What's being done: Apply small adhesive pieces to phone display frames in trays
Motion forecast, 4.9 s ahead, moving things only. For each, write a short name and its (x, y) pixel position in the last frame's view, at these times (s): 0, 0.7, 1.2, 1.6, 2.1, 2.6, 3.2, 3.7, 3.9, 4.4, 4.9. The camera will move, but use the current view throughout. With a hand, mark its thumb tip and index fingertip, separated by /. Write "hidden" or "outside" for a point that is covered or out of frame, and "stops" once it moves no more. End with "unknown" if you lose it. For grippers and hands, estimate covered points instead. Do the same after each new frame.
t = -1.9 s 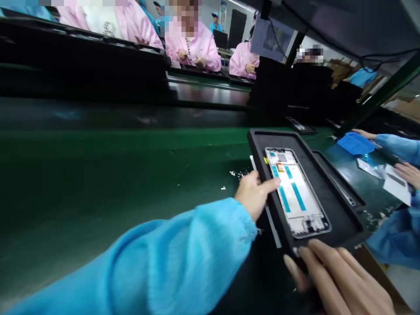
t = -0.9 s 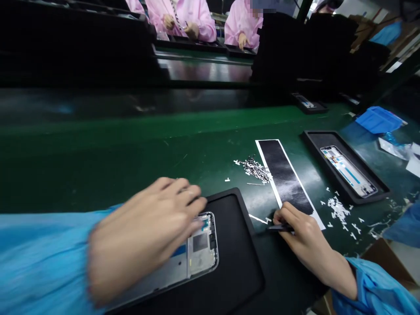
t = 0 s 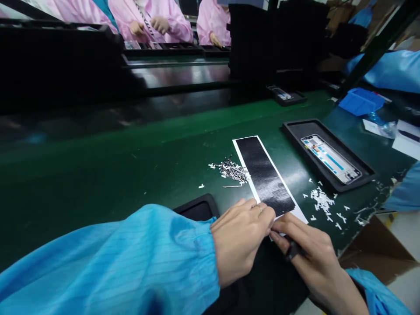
black tweezers: (290, 249) (297, 286) (341, 235) (314, 223) (334, 216) (346, 215) (337, 214) (338, 214) (339, 214) (341, 223) (340, 226)
thin adhesive strip: hidden (262, 210) (267, 228) hidden hidden hidden hidden hidden hidden hidden hidden
left hand: (265, 224)/(266, 238) (271, 214)/(269, 226) (268, 227)/(273, 244) (296, 231)/(285, 249) (264, 223)/(267, 238) (277, 228)/(272, 238) (285, 227)/(284, 229) (286, 229)/(284, 230) (281, 229)/(284, 231) (285, 223)/(287, 235) (284, 225)/(287, 237)
right hand: (277, 235)/(272, 243) (286, 250)/(273, 239) (321, 236)/(313, 233) (292, 227)/(298, 248) (316, 217)/(310, 216) (311, 217)/(309, 214) (308, 211)/(309, 210) (309, 211)/(310, 210) (313, 211)/(313, 210) (314, 219)/(314, 218) (308, 224)/(308, 222)

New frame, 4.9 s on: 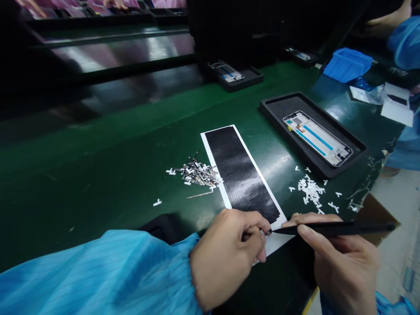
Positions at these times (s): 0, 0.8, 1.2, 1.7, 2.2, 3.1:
black tweezers: (335, 228) (334, 228) (334, 229) (333, 229) (366, 251) (327, 280)
left hand: (267, 236)/(272, 250) (263, 240)/(270, 253) (262, 242)/(271, 257) (266, 237)/(271, 257) (277, 212)/(281, 223) (261, 261)/(262, 295)
right hand: (297, 229)/(297, 225) (297, 228)/(297, 225) (299, 230)/(298, 228) (298, 232)/(297, 227) (310, 234)/(307, 233) (275, 275)/(271, 292)

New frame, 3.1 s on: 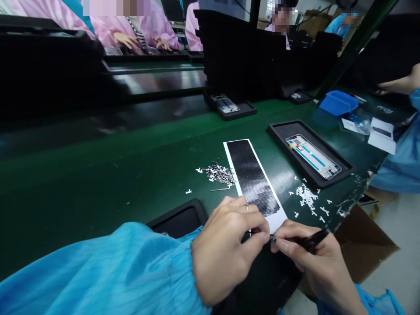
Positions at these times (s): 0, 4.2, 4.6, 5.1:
left hand: (267, 230)/(267, 252) (117, 247)/(130, 263) (108, 248)/(131, 260) (101, 249)/(127, 265)

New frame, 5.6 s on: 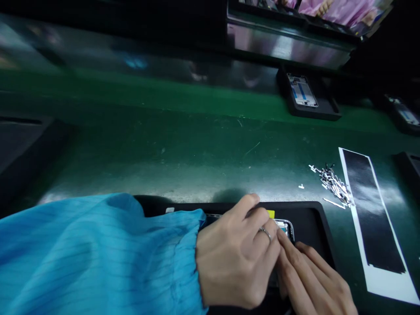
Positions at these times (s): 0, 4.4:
black tray with phone display frame: (308, 94) (273, 89)
left hand: (276, 241)/(270, 240) (252, 97)/(246, 93)

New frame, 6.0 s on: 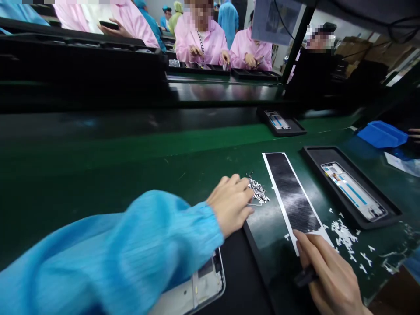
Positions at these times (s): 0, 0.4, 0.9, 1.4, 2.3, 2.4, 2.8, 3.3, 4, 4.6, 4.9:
black tweezers: (304, 277) (328, 288) (340, 276) (383, 281) (346, 247) (344, 247) (342, 246) (346, 245) (351, 254) stops
thin adhesive strip: (253, 205) (269, 213) (295, 226) (335, 247) hidden hidden hidden hidden hidden hidden hidden
left hand: (245, 206)/(244, 207) (260, 204)/(260, 215) (304, 252)/(318, 259) (342, 263)/(336, 269) (306, 246)/(291, 258) (305, 248)/(291, 258) (302, 251)/(290, 260) (298, 245)/(293, 266) (289, 246)/(295, 262) (291, 245)/(296, 261) (295, 245)/(296, 262)
right hand: (319, 264)/(297, 233) (319, 264)/(306, 239) (305, 267)/(305, 288) (361, 283)/(334, 278) (319, 239)/(315, 239) (316, 239)/(314, 239) (317, 240)/(314, 242) (325, 240)/(322, 236) (325, 251)/(322, 244) stops

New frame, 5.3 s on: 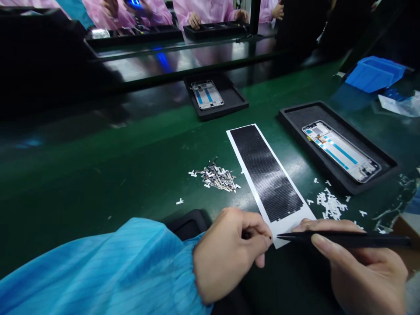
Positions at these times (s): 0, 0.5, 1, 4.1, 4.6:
black tweezers: (344, 239) (332, 267) outside hidden hidden
thin adhesive strip: hidden (279, 234) (282, 258) hidden hidden
left hand: (270, 240)/(271, 258) (276, 217)/(278, 224) (275, 242)/(273, 247) (96, 279)/(123, 294) (96, 285)/(129, 292)
right hand: (311, 236)/(309, 230) (292, 253)/(288, 255) (296, 275)/(292, 288) unknown

